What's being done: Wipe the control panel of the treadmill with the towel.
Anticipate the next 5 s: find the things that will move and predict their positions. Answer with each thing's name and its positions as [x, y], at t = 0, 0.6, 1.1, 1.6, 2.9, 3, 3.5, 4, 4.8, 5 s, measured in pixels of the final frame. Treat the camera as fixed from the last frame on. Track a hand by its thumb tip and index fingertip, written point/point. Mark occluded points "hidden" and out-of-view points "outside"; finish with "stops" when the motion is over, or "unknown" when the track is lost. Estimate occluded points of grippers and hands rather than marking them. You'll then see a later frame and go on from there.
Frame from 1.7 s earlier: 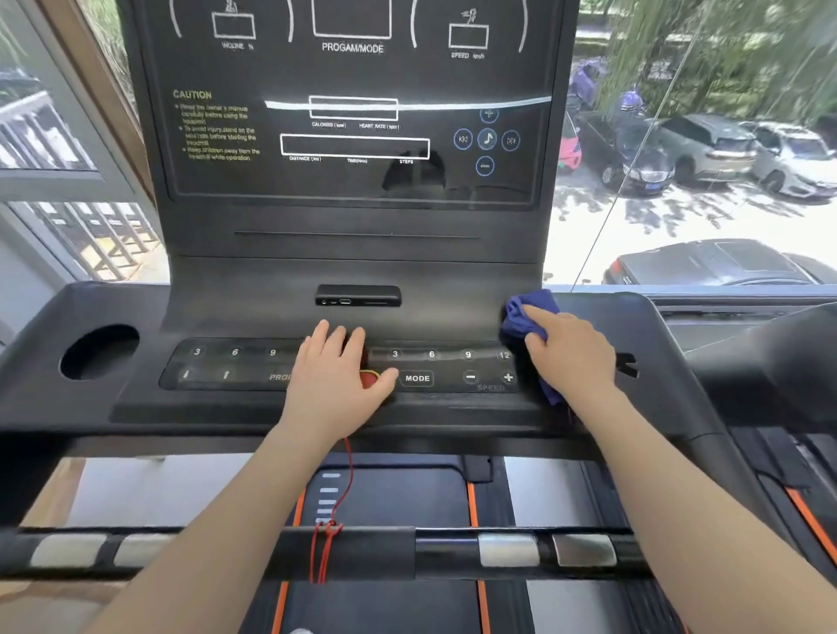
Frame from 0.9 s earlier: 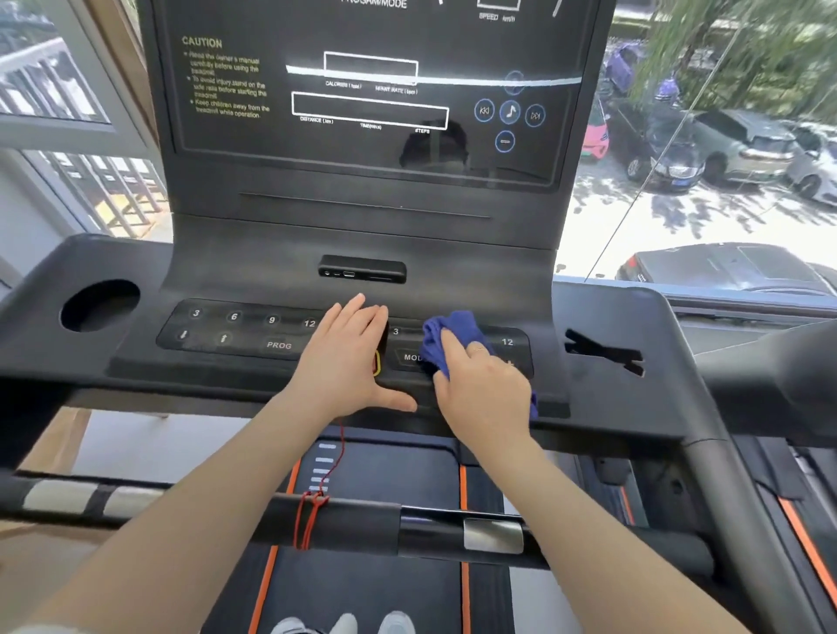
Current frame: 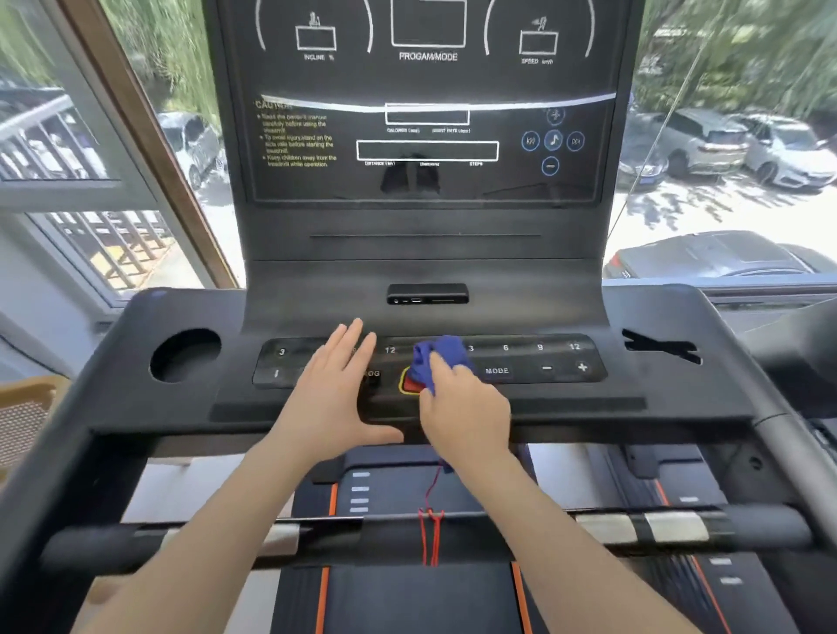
blue towel: [441, 362] [285, 370] [262, 378] [272, 379] [334, 384] [326, 388] [397, 390] [568, 373] outside outside
left hand: [407, 428]/[374, 324] [264, 418]/[223, 350] [246, 423]/[240, 382] [253, 416]/[234, 365] [253, 410]/[259, 362] [258, 414]/[257, 364] [301, 437]/[309, 390] [328, 440]/[346, 380] outside outside
right hand: [429, 375]/[432, 345] [271, 431]/[283, 390] [246, 436]/[255, 392] [270, 403]/[274, 380] [341, 435]/[327, 384] [344, 438]/[322, 385] [414, 445]/[395, 386] [557, 400]/[572, 354] outside outside

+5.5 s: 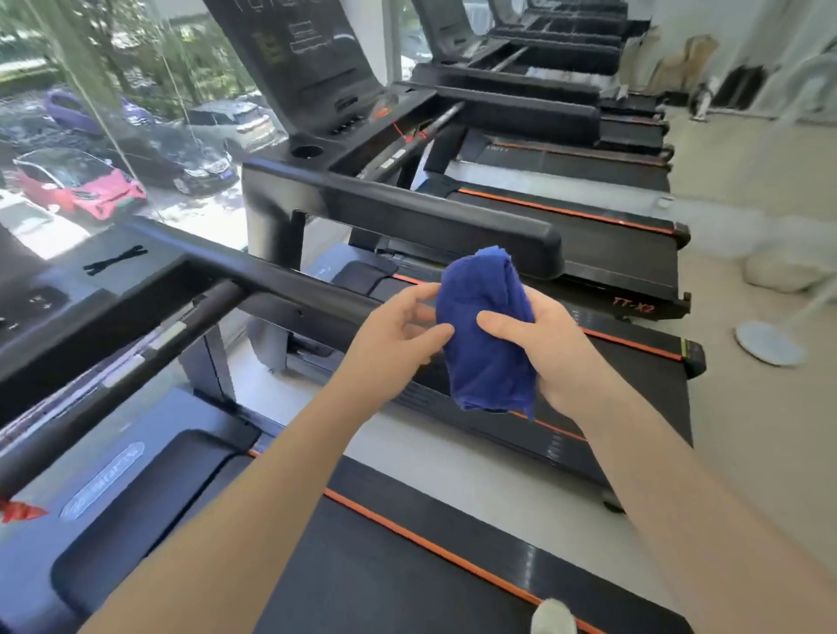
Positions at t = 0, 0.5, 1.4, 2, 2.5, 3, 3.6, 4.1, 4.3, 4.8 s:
blue towel: [487, 332] [719, 336] [655, 207] [553, 124] [445, 95] [337, 68] [329, 105] [330, 107] [328, 112] [322, 117]
left hand: [451, 327]/[458, 290] [644, 298]/[646, 281] [590, 189]/[584, 182] [510, 125]/[502, 119] [403, 100]/[395, 94] [320, 103]/[304, 91] [311, 127]/[296, 114] [302, 122]/[288, 104] stops
right hand: [475, 317]/[471, 293] [707, 314]/[696, 304] [649, 179]/[641, 189] [545, 109]/[545, 119] [436, 87]/[436, 85] [343, 69]/[335, 68] [336, 102]/[324, 112] [342, 114]/[330, 112] [334, 121]/[324, 120] [329, 121]/[315, 125]

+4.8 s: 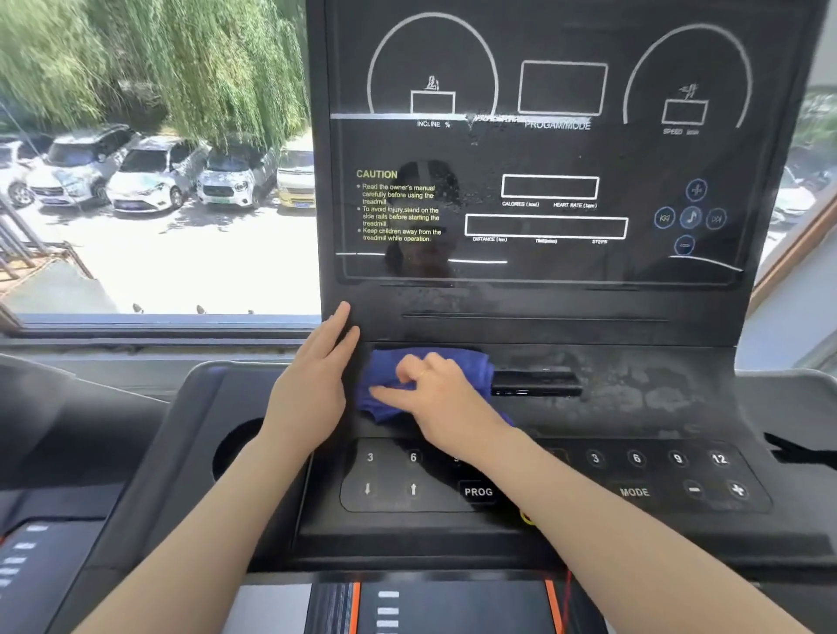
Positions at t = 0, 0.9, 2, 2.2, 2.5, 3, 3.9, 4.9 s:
blue towel: [421, 382] [400, 378] [371, 331] [390, 272] [447, 300] [437, 307] [474, 239] [493, 204]
left hand: [323, 374]/[353, 328] [317, 361]/[326, 310] [313, 331]/[310, 299] [323, 313]/[300, 266] [336, 331]/[324, 278] [329, 343]/[323, 279] [352, 305]/[326, 237] [368, 279]/[334, 210]
right hand: [423, 400]/[380, 390] [409, 410]/[382, 389] [371, 351]/[350, 329] [414, 283]/[391, 260] [448, 314]/[424, 292] [444, 307]/[417, 304] [488, 273]/[454, 232] [501, 245]/[476, 199]

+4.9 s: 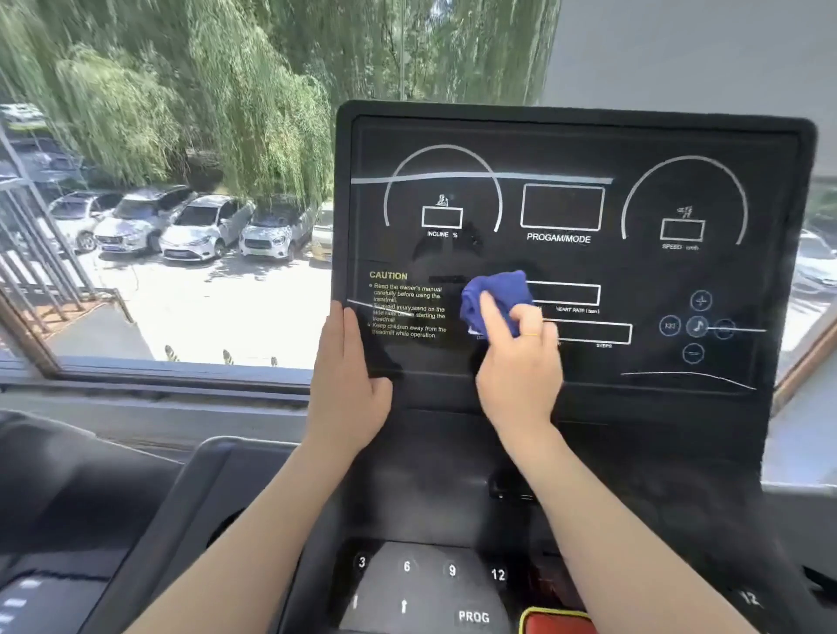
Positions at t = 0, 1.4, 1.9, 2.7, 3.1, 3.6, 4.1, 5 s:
blue towel: [497, 306] [470, 191] [452, 221] [463, 120] [423, 130] [492, 138] [499, 145] [423, 250]
left hand: [373, 371]/[347, 305] [370, 361]/[336, 273] [367, 318]/[343, 251] [332, 245]/[343, 191] [331, 249]/[343, 202] [346, 257]/[343, 220] [425, 256]/[364, 181] [356, 279]/[345, 216]
right hand: [504, 345]/[481, 300] [475, 233]/[459, 185] [462, 262]/[439, 217] [469, 159]/[466, 91] [436, 163]/[417, 108] [503, 177]/[485, 124] [521, 178]/[492, 140] [440, 286]/[405, 245]

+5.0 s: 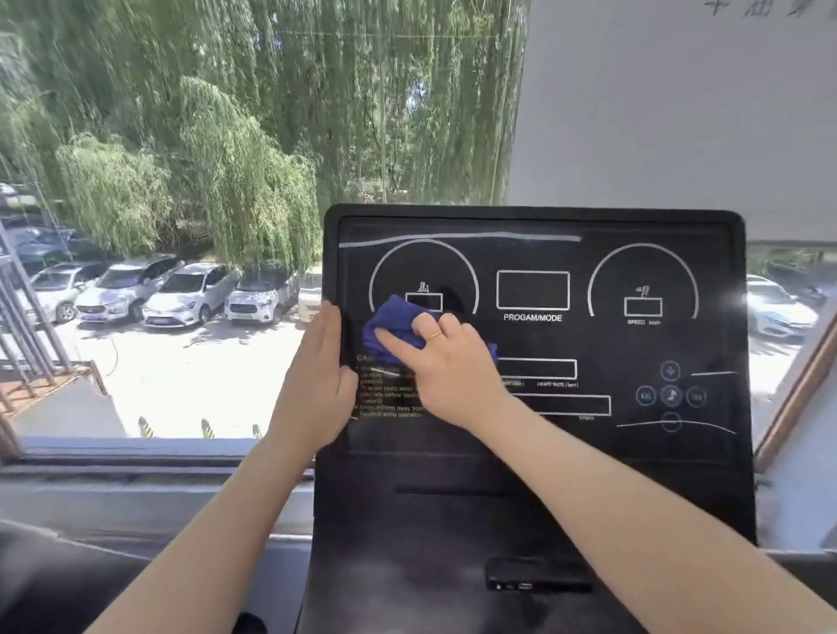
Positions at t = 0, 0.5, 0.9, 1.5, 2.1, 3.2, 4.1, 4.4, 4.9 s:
blue towel: [407, 332] [396, 414] [394, 426] [391, 492] [416, 570] [559, 550] [587, 615] [400, 628] [484, 622]
left hand: [343, 364]/[332, 304] [316, 483]/[321, 415] [308, 485]/[325, 418] [311, 488]/[325, 425] [326, 573]/[334, 491] [480, 577]/[458, 495] [351, 616]/[343, 551] [313, 632]/[348, 605] outside
right hand: [425, 366]/[389, 327] [431, 441]/[387, 414] [396, 484]/[380, 424] [410, 541]/[368, 497] [423, 615]/[384, 585] [597, 582]/[546, 554] outside/[559, 625] outside/[360, 585] outside/[461, 588]

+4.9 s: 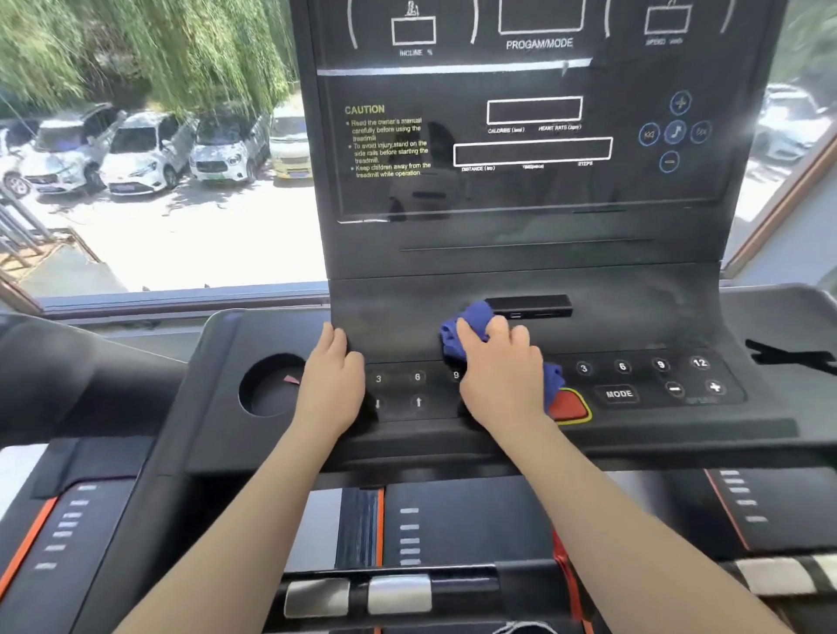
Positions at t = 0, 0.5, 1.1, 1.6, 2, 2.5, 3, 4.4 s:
blue towel: [481, 340] [575, 337] [639, 286] [636, 271] [598, 276] [657, 311] [670, 329] [566, 233]
left hand: [344, 357]/[354, 361] [450, 324]/[447, 286] [524, 335]/[508, 325] [530, 332]/[520, 323] [532, 329]/[519, 320] [587, 308]/[563, 262] [580, 302]/[557, 260] [481, 307]/[485, 257]
right hand: [476, 362]/[462, 322] [589, 344]/[549, 318] [660, 334]/[628, 278] [661, 286]/[606, 261] [620, 287]/[573, 278] [677, 313]/[630, 308] [699, 332]/[644, 326] [569, 248]/[534, 227]

